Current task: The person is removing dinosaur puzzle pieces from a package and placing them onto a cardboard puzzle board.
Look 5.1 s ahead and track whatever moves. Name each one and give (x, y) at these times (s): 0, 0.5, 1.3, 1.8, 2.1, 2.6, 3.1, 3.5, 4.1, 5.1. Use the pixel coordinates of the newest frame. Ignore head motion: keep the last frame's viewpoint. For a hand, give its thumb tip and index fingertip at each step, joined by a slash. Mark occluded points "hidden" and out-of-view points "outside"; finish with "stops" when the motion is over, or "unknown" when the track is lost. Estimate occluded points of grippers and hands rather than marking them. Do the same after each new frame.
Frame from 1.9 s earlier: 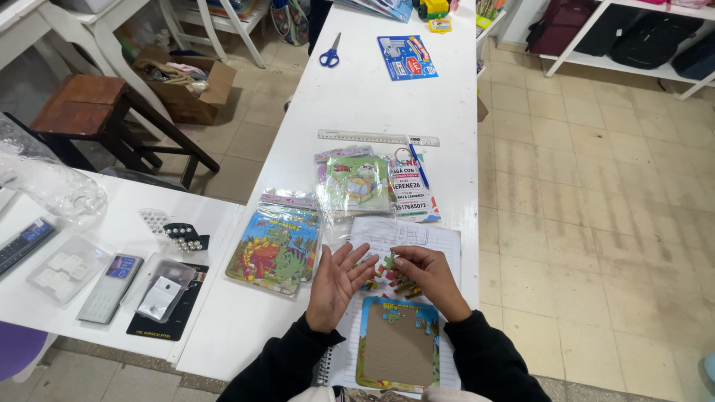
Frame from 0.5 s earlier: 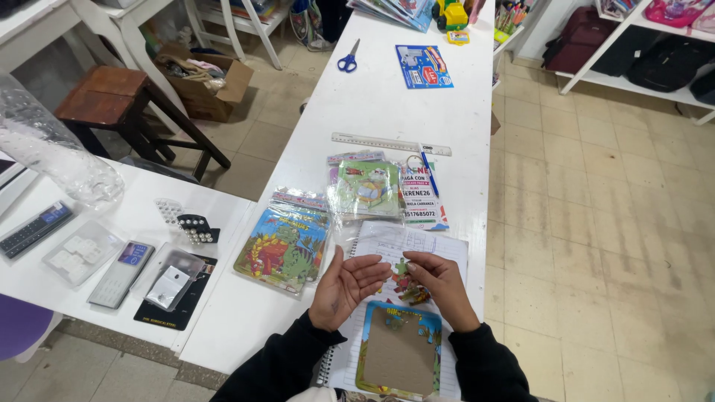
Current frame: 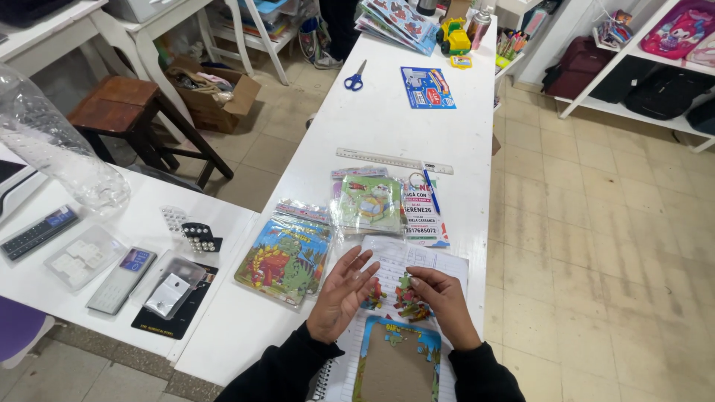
blue and green puzzle piece: (407, 280) (407, 280) (402, 283) (449, 284) (452, 287) (438, 289) (400, 299) (399, 301) (400, 302) (396, 296)
left hand: (360, 276)/(359, 248) (356, 273)/(358, 249) (366, 279)/(370, 256) (388, 303)/(389, 284) (394, 296)/(396, 274) (399, 303)/(404, 296) (396, 303)/(399, 302) (398, 303)/(394, 310) (393, 297)/(395, 300) (392, 304)/(389, 295)
right hand: (415, 282)/(407, 271) (414, 281)/(408, 271) (410, 282)/(404, 272) (454, 278)/(451, 266) (445, 301)/(454, 280) (438, 298)/(437, 282) (407, 304)/(400, 293) (402, 312)/(398, 291) (399, 316)/(397, 289) (409, 300)/(398, 288)

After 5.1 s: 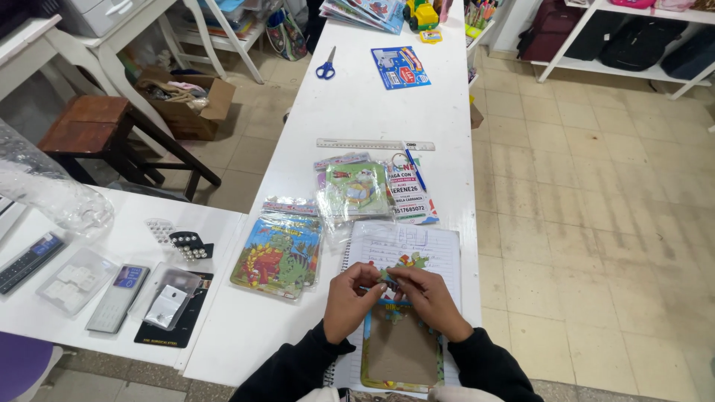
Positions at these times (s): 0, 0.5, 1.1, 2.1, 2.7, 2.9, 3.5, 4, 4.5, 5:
blue and green puzzle piece: (387, 278) (387, 277) (400, 282) (417, 311) (404, 303) (411, 286) hidden hidden hidden hidden
left hand: (383, 287)/(380, 278) (380, 282)/(380, 276) (386, 283)/(387, 277) (402, 314)/(406, 307) (400, 316)/(402, 305) (383, 297)/(386, 284) (379, 360)/(382, 310) (387, 353)/(364, 281) (411, 388)/(391, 298) outside/(382, 283)
right hand: (400, 280)/(388, 270) (399, 284)/(392, 270) (418, 283)/(410, 272) (430, 321)/(422, 300) (413, 311)/(409, 296) (419, 297)/(419, 280) (397, 371)/(390, 292) (390, 368)/(401, 287) (417, 381)/(434, 316) outside/(487, 314)

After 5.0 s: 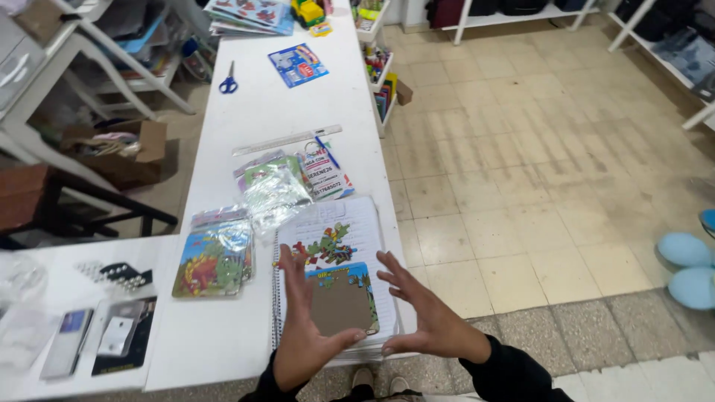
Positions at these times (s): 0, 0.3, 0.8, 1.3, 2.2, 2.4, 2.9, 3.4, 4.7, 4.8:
left hand: (368, 339)/(287, 251) (327, 352)/(216, 316) (291, 340)/(311, 292) (232, 320)/(302, 284) (262, 305)/(277, 341) (294, 313)/(316, 347) (267, 327)/(293, 370) (253, 293)/(286, 265) (226, 303)/(264, 260) (235, 300)/(274, 260)
right hand: (385, 355)/(390, 251) (420, 339)/(427, 238) (441, 302)/(407, 252) (401, 240)/(359, 247) (401, 230)/(400, 249) (401, 220)/(385, 221) (403, 245)/(401, 292) (386, 243)/(356, 263) (391, 224)/(355, 224) (391, 226)/(356, 227)

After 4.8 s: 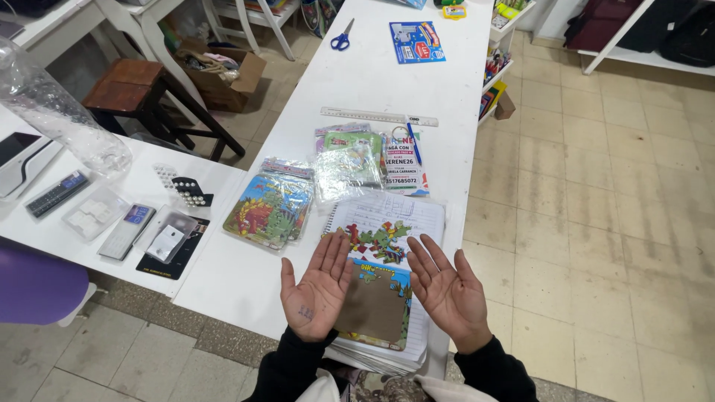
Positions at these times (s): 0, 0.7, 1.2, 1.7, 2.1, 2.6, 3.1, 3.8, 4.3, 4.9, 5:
green and yellow puzzle piece: hidden hidden hidden hidden hidden hidden (364, 240) (377, 268) (384, 268) stops
red puzzle piece: hidden (369, 237) (356, 235) (343, 237) stops
left hand: (283, 257)/(331, 235) (354, 254)/(361, 242) (337, 240)/(348, 224) (340, 246)/(346, 224) (341, 247)/(339, 223) (342, 248)/(348, 229) (348, 249)/(344, 231) (373, 269)/(374, 245) (373, 277)/(376, 266) stops
right hand: (460, 250)/(422, 236) (406, 247)/(408, 240) (378, 238)/(386, 226) (361, 234)/(357, 216) (350, 243)/(339, 221) (355, 253)/(347, 225) (366, 245)/(370, 230) (380, 268)/(368, 244) (399, 269)/(393, 261) (392, 281)/(392, 265) (391, 281)/(392, 266)

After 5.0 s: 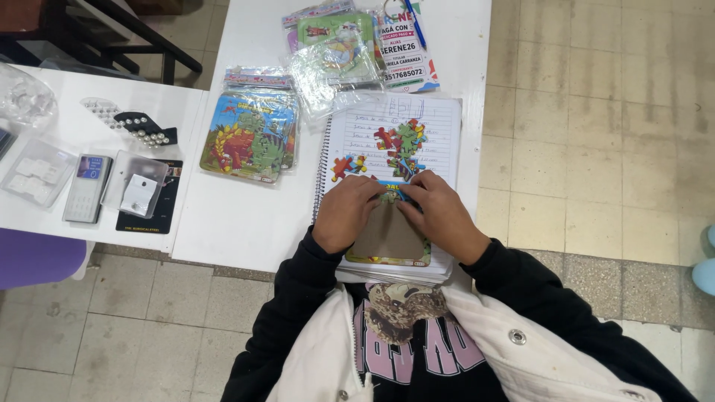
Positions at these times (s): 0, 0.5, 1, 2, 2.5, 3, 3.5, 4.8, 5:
left hand: (378, 203)/(380, 190) (374, 201)/(383, 193) (386, 208)/(387, 204) (383, 215)/(385, 205) (377, 215)/(386, 202) (378, 216)/(390, 195) (379, 215)/(386, 198) (379, 207)/(381, 189) (379, 207)/(378, 191)
right hand: (401, 207)/(400, 189) (407, 212)/(405, 192) (413, 208)/(413, 201) (412, 206)/(407, 195) (414, 210)/(410, 199) (417, 223)/(408, 203) (415, 224)/(404, 201) (403, 221)/(394, 203) (402, 220)/(394, 204)

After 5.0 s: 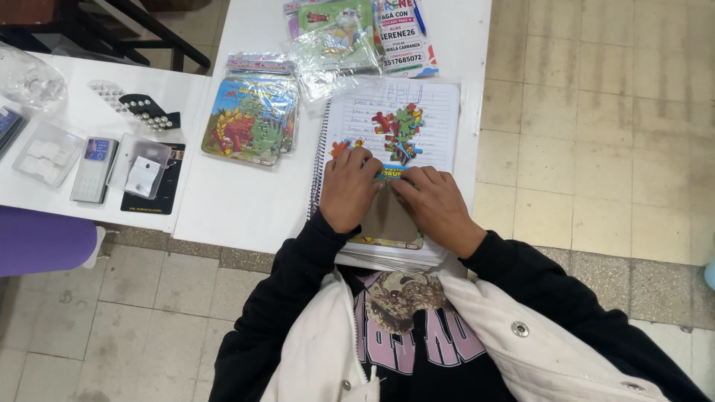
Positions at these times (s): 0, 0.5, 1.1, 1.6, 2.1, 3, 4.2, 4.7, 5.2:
left hand: (379, 188)/(378, 171) (377, 188)/(381, 172) (376, 188)/(378, 175) (374, 192)/(378, 178) (377, 204)/(383, 180) (396, 208)/(391, 180) (384, 212)/(383, 194) (385, 217)/(383, 193) (367, 218)/(375, 195)
right hand: (402, 200)/(394, 183) (394, 186)/(394, 178) (392, 187)/(394, 176) (399, 208)/(395, 183) (395, 204)/(390, 177) (416, 194)/(419, 178) (413, 203)/(405, 189) (410, 202)/(397, 183) (410, 205)/(400, 185)

